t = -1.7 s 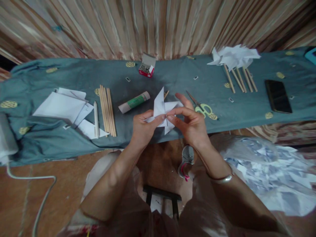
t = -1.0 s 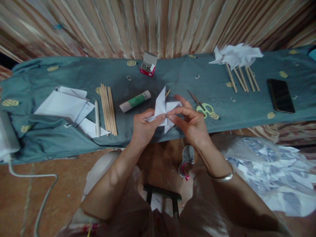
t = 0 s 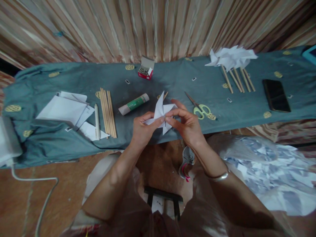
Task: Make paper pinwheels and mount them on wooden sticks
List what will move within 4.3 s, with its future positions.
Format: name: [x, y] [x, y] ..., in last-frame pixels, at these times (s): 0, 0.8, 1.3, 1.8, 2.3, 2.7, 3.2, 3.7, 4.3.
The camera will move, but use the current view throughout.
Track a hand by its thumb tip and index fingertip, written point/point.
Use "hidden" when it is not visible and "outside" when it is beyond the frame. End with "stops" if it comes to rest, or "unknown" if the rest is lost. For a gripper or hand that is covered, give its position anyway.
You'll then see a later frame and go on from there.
white paper pinwheel: [163, 115] [166, 120] [168, 123] [167, 122] stops
metal thumbtack: [165, 118] [167, 123] [169, 125] hidden hidden hidden hidden hidden [165, 120]
left hand: [165, 119]/[162, 119] [169, 123]/[165, 122] [171, 126]/[167, 127] [171, 124]/[167, 125] [169, 124]/[166, 121] [169, 124]/[166, 120] [168, 122]/[166, 123] [166, 121]/[165, 123] [166, 121]/[164, 118]
right hand: [165, 119]/[167, 118] [167, 124]/[178, 95] [171, 127]/[173, 101] [169, 126]/[169, 106] [169, 125]/[170, 105] [168, 125]/[169, 106] [168, 125]/[170, 106] [167, 124]/[169, 107] [168, 121]/[169, 106]

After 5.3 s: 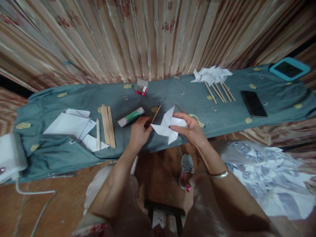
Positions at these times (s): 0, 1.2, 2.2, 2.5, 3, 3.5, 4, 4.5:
white paper pinwheel: [168, 126] [157, 151] [154, 139] [154, 139] [154, 139] [156, 138] stops
wooden stick: [155, 117] [154, 146] [155, 146] [155, 146] [155, 146] [154, 149] [153, 157] [154, 170]
left hand: [151, 126]/[153, 120] [154, 156]/[156, 156] [152, 156]/[155, 158] [153, 155]/[155, 157] [152, 155]/[155, 158] [153, 155]/[155, 158] [156, 156]/[156, 157] [158, 159]/[157, 158]
right hand: [170, 128]/[172, 116] [165, 151]/[161, 139] [163, 140]/[158, 129] [163, 140]/[156, 129] [163, 140]/[157, 128] [160, 138]/[161, 127] [157, 136]/[157, 129] unknown

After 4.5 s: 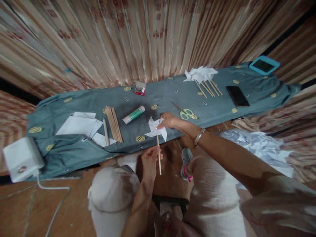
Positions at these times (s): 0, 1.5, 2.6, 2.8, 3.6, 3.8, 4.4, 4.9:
white paper pinwheel: [157, 129] [155, 124] [159, 94] stops
wooden stick: [159, 153] [156, 151] [158, 118] [157, 118] stops
metal thumbtack: hidden [155, 124] [159, 94] stops
left hand: [161, 147]/[160, 148] [159, 145]/[157, 145] [161, 113]/[159, 115] [161, 113]/[159, 115] [158, 113]/[156, 114] stops

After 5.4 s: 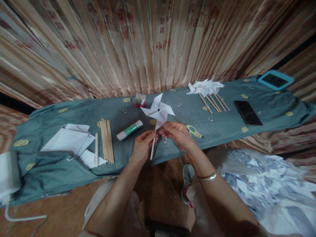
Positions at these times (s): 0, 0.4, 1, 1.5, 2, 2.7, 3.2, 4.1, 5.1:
white paper pinwheel: [159, 111] [162, 112] [160, 112] [158, 110] [160, 110] [161, 111] [168, 114] [163, 112] [161, 111]
metal thumbtack: [159, 111] [162, 112] [160, 112] [158, 110] [160, 110] [161, 111] [168, 114] [163, 112] [161, 111]
right hand: [164, 125]/[162, 129] [181, 113]/[182, 113] [171, 118]/[173, 120] [164, 123]/[167, 127] [159, 125]/[163, 129] [184, 110]/[184, 115] [175, 116]/[175, 114] [175, 115]/[175, 119] [162, 125]/[163, 130]

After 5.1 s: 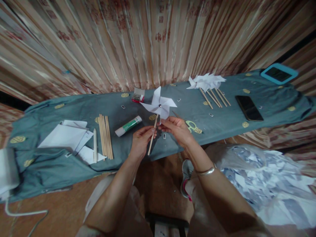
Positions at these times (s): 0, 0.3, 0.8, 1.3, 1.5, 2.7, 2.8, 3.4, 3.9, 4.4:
right hand: [161, 120]/[162, 125] [162, 120]/[161, 126] [181, 105]/[181, 111] [174, 110]/[175, 116] [171, 111]/[173, 117] [159, 119]/[162, 123] [158, 119]/[161, 124] [179, 108]/[178, 113] [171, 112]/[172, 114] [170, 114]/[171, 118]

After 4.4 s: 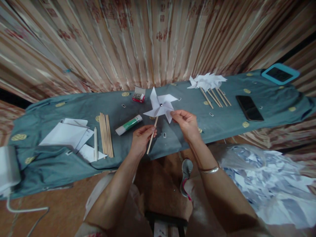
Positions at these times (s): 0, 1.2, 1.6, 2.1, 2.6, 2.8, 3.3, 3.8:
white paper pinwheel: [161, 105] [161, 105] [154, 100] [143, 96] [179, 71] [187, 72] [193, 82] [191, 83]
wooden stick: [154, 131] [155, 131] [151, 127] [147, 124] [181, 102] [190, 97] [199, 97] [199, 97]
metal thumbtack: [161, 105] [162, 105] [155, 101] [146, 98] [180, 74] [187, 73] hidden hidden
left hand: [158, 127]/[155, 127] [158, 127]/[156, 127] [155, 124]/[153, 124] [150, 122]/[149, 122] [153, 125]/[152, 124] [154, 127]/[153, 125] stops
right hand: [170, 113]/[171, 117] [158, 118]/[163, 126] [153, 126]/[157, 131] [148, 135]/[149, 138] [181, 111]/[181, 115] [191, 106]/[192, 108] [201, 100]/[205, 101] [201, 99]/[206, 97]

